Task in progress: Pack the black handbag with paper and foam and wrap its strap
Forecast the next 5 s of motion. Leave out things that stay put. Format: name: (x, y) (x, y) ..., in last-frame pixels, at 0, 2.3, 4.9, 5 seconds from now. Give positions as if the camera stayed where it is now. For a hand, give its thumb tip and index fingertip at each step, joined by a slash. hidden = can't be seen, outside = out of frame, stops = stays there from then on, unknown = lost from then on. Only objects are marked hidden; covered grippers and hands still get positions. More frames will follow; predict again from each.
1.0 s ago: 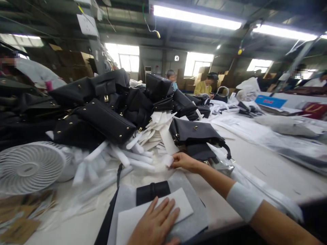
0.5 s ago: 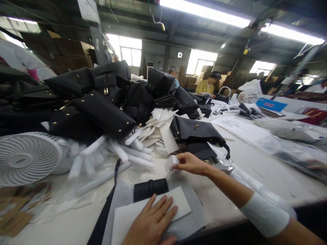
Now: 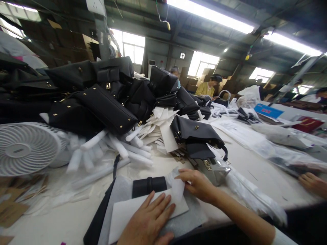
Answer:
translucent white paper strip: (177, 185) (181, 218) outside outside
left hand: (164, 235)/(175, 207) (167, 236)/(179, 219) outside/(177, 224) (172, 239)/(182, 213)
right hand: (182, 184)/(174, 187) outside/(202, 237) outside outside

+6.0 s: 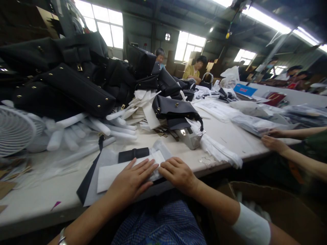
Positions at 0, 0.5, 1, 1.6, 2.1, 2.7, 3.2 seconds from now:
translucent white paper strip: (159, 169) (162, 173) (163, 173) (156, 173) (157, 171) (159, 181) (157, 170)
right hand: (160, 172)/(158, 171) (164, 182)/(164, 180) (169, 180)/(163, 184) (163, 184)/(157, 181) (168, 189)/(159, 185) (170, 188)/(165, 182) (161, 174)/(155, 170)

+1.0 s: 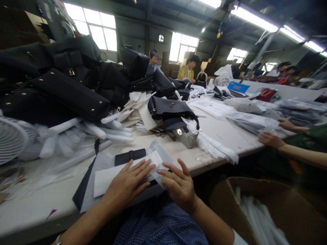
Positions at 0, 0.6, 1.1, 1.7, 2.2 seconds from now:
translucent white paper strip: (159, 174) (153, 174) (154, 172) (157, 181) (155, 170)
right hand: (166, 180)/(160, 184) (160, 184)/(154, 181) (165, 189)/(156, 185) (167, 188)/(161, 182) (159, 175)/(153, 171)

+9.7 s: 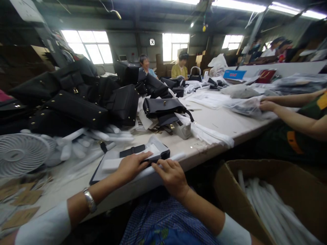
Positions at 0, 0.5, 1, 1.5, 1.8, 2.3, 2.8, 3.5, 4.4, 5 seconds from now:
white foam tube: (156, 166) (152, 165) (147, 167) (134, 178) (134, 178) (134, 178) hidden hidden hidden hidden
left hand: (149, 162)/(152, 153) (150, 162)/(153, 154) (149, 163)/(153, 155) (151, 164)/(153, 156) (150, 165)/(153, 155) (136, 179)/(141, 160) (109, 181)/(123, 167) (134, 167)/(146, 159) (136, 170)/(150, 156) (136, 170)/(151, 158)
right hand: (159, 169)/(153, 164) (154, 168)/(150, 164) (150, 169)/(146, 167) (150, 166)/(149, 155) (152, 163)/(145, 154) (147, 165)/(145, 156) (145, 164)/(144, 155) (151, 160)/(146, 154) (159, 160)/(156, 154) (169, 169)/(169, 164)

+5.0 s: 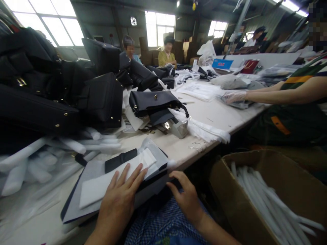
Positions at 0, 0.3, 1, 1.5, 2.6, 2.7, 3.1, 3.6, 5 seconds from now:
translucent white paper strip: (148, 159) (148, 187) (154, 196) (147, 160) (147, 160) (147, 160) (159, 201) (164, 207) (133, 153)
right hand: (169, 181)/(168, 174) (158, 194)/(160, 193) (159, 194)/(155, 189) (165, 173)/(159, 165) (165, 185)/(165, 177) (161, 189)/(162, 180) (165, 200)/(165, 203) (173, 213)/(172, 193) (145, 157)/(143, 159)

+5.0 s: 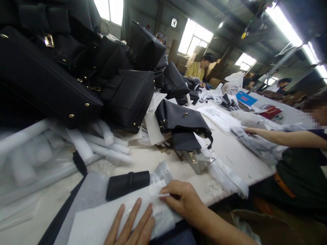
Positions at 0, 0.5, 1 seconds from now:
translucent white paper strip: (160, 202) (159, 187) (160, 188)
right hand: (162, 197)/(159, 199) (159, 196)/(159, 182) (154, 190)/(155, 170)

